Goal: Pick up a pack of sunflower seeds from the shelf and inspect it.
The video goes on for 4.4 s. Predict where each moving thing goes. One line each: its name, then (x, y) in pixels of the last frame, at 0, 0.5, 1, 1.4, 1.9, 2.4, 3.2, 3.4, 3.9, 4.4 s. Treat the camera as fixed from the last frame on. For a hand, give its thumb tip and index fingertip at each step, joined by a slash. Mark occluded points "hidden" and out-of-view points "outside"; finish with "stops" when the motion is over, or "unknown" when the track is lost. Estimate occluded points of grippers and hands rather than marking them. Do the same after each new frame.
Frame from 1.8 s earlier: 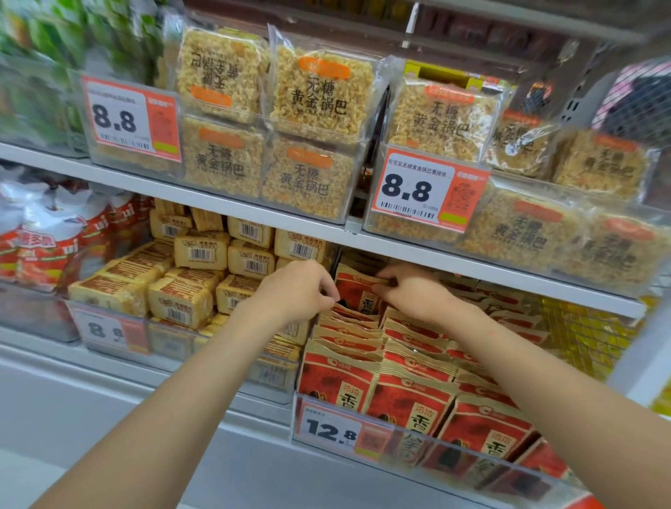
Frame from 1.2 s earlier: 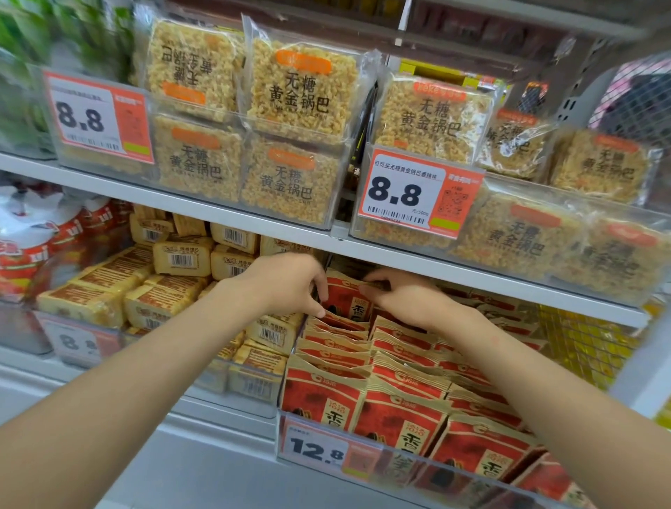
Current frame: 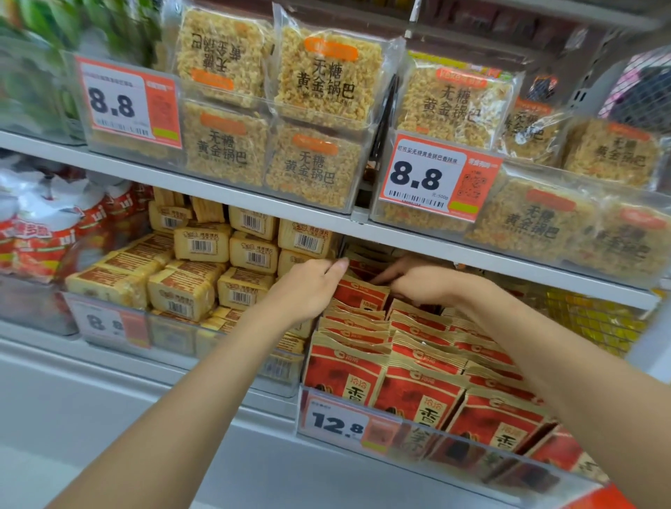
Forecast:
red and tan sunflower seed pack: hidden (362, 273) (360, 275) (358, 276) (394, 267) (447, 241) (406, 315) (408, 284) (421, 275) (452, 233)
left hand: (347, 257)/(344, 289) (349, 266)/(336, 300) (341, 279)/(349, 281) (341, 285)/(347, 293) (342, 282)/(347, 283) (331, 220)/(351, 235) (419, 250)/(390, 295) (391, 227)/(377, 283) (401, 233)/(381, 284) (428, 219)/(419, 221)
right hand: (392, 286)/(364, 290) (386, 290)/(365, 297) (369, 275)/(371, 263) (368, 266)/(369, 266) (432, 273)/(418, 246) (486, 234)/(480, 215) (454, 243)/(423, 284) (415, 270)/(392, 277) (428, 275)/(403, 266) (416, 281)/(429, 227)

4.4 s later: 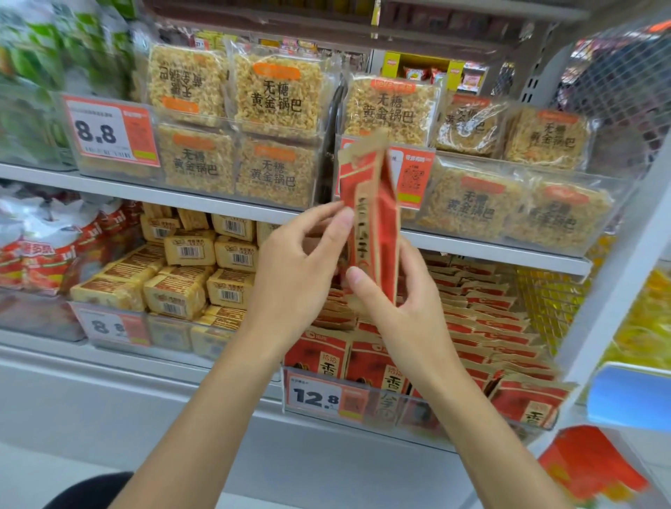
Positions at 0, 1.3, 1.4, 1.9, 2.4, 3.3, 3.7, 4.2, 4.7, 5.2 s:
red and tan sunflower seed pack: (370, 222) (383, 268) (376, 259) (371, 261) (391, 238) (327, 264) (330, 266) (336, 263) (333, 269) (329, 272)
left hand: (358, 213)/(358, 215) (354, 250)/(386, 254) (368, 246)/(397, 242) (380, 297)/(361, 195) (289, 249)/(307, 250) (308, 270)/(315, 288) (304, 265)/(309, 269) (308, 271)/(316, 271) (310, 269)/(318, 270) (315, 274)/(319, 272)
right hand: (352, 265)/(365, 219) (413, 240)/(407, 236) (399, 242)/(405, 223) (377, 254)/(373, 245) (415, 246)/(423, 230) (356, 255)/(342, 244) (347, 261)/(347, 255) (352, 252)/(348, 241) (346, 271)/(352, 277) (353, 276)/(354, 285)

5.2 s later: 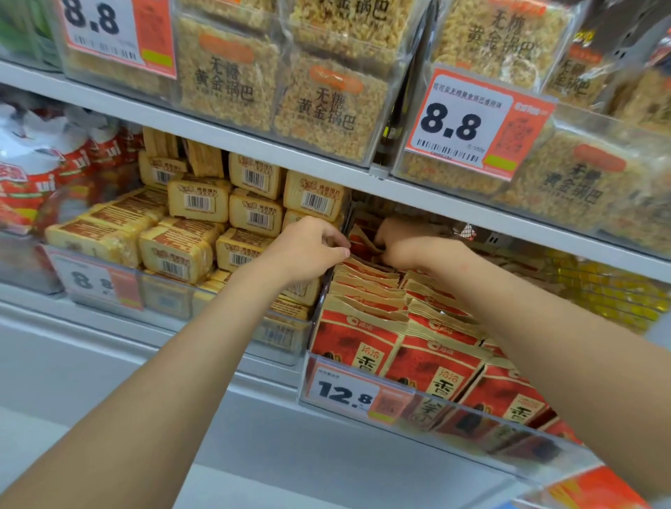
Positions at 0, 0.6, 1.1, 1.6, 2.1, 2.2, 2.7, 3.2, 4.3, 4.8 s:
red and tan sunflower seed pack: (364, 246) (373, 250) (374, 258) (374, 258) hidden hidden hidden hidden hidden hidden
red and tan sunflower seed pack: hidden hidden (374, 228) (372, 229) (428, 227) (447, 222) (422, 211) (414, 252) (421, 224) (440, 218)
left hand: (350, 245)/(352, 243) (346, 221)/(374, 209) (346, 239)/(367, 237) (341, 241)/(366, 244) (332, 235)/(355, 218) (328, 229)/(350, 214) (427, 151)/(426, 187) (410, 174)/(424, 214) (381, 162)/(369, 174) (434, 157)/(420, 142)
right hand: (385, 254)/(386, 264) (381, 243)/(373, 244) (400, 217)/(384, 215) (382, 219)/(383, 221) (474, 230)/(461, 206) (496, 222)/(487, 197) (485, 131)/(509, 113) (459, 209)/(432, 220) (413, 309)/(434, 225) (418, 312)/(462, 190)

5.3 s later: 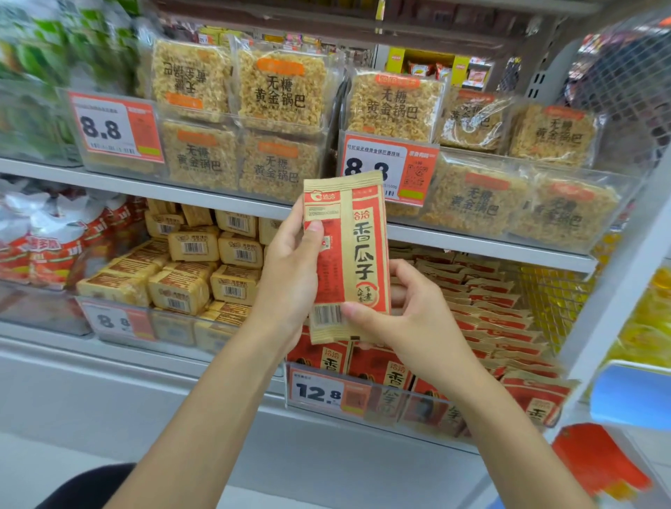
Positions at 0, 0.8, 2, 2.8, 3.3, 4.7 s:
red and tan sunflower seed pack: (347, 258) (364, 263) (378, 265) (353, 255) (346, 245) (341, 257)
left hand: (318, 217)/(330, 188) (328, 217)/(355, 218) (373, 258)/(369, 249) (306, 274)/(311, 271) (304, 274)/(312, 270) (305, 261)/(329, 246)
right hand: (341, 307)/(353, 270) (384, 262)/(401, 230) (408, 276)/(402, 256) (385, 269)/(360, 242) (362, 245)/(361, 234) (349, 250)/(348, 251)

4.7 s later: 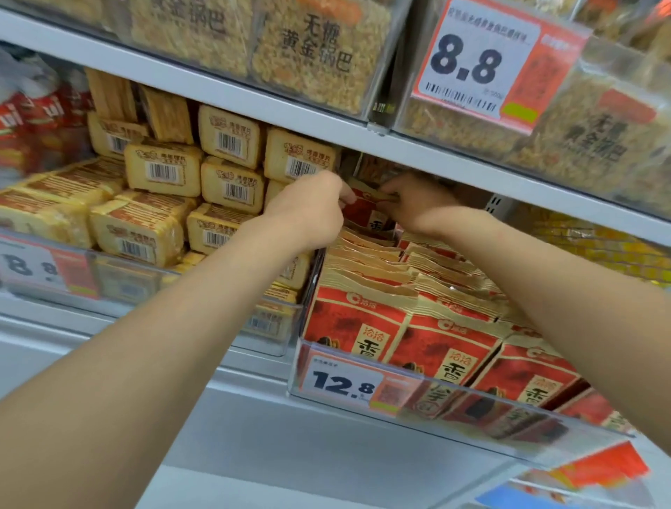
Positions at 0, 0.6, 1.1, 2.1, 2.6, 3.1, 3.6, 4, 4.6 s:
red and tan sunflower seed pack: hidden hidden (373, 195) (363, 200) (379, 197) (418, 181) (414, 214) (429, 260) (465, 180)
left hand: (323, 206)/(354, 192) (318, 207)/(352, 192) (371, 220)/(371, 199) (371, 232)/(366, 217) (361, 225)/(364, 212) (392, 198)/(390, 178) (422, 114)/(431, 179) (443, 157)/(444, 217) (435, 125)/(429, 188)
right hand: (376, 201)/(371, 204) (373, 202)/(362, 205) (409, 219)/(373, 223) (365, 198)/(366, 201) (411, 203)/(385, 199) (446, 176)/(428, 157) (476, 139)/(465, 140) (506, 149)/(475, 198) (475, 222)/(441, 198)

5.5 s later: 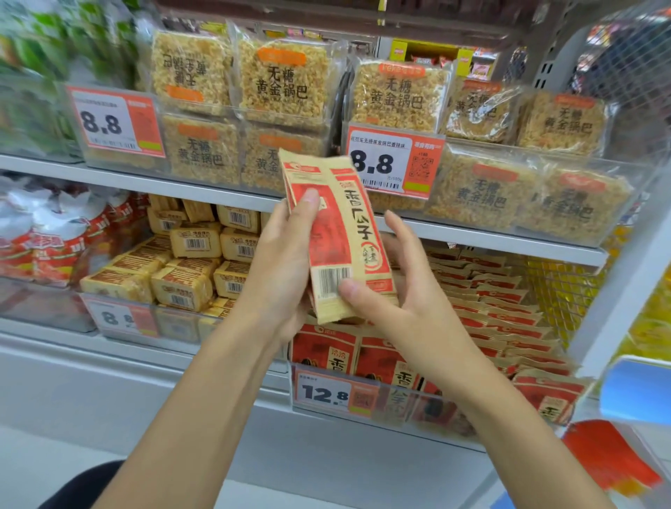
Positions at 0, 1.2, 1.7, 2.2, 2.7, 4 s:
red and tan sunflower seed pack: (337, 235) (379, 286) (366, 262) (372, 263) (410, 255) (352, 240)
left hand: (317, 195)/(337, 196) (360, 243)/(394, 267) (389, 274)/(378, 249) (362, 255)/(374, 240) (304, 241)/(322, 237) (338, 269)/(341, 260)
right hand: (333, 284)/(370, 207) (439, 224)/(416, 242) (390, 238)/(374, 231) (400, 253)/(390, 249) (424, 258)/(402, 260) (373, 248)/(359, 233)

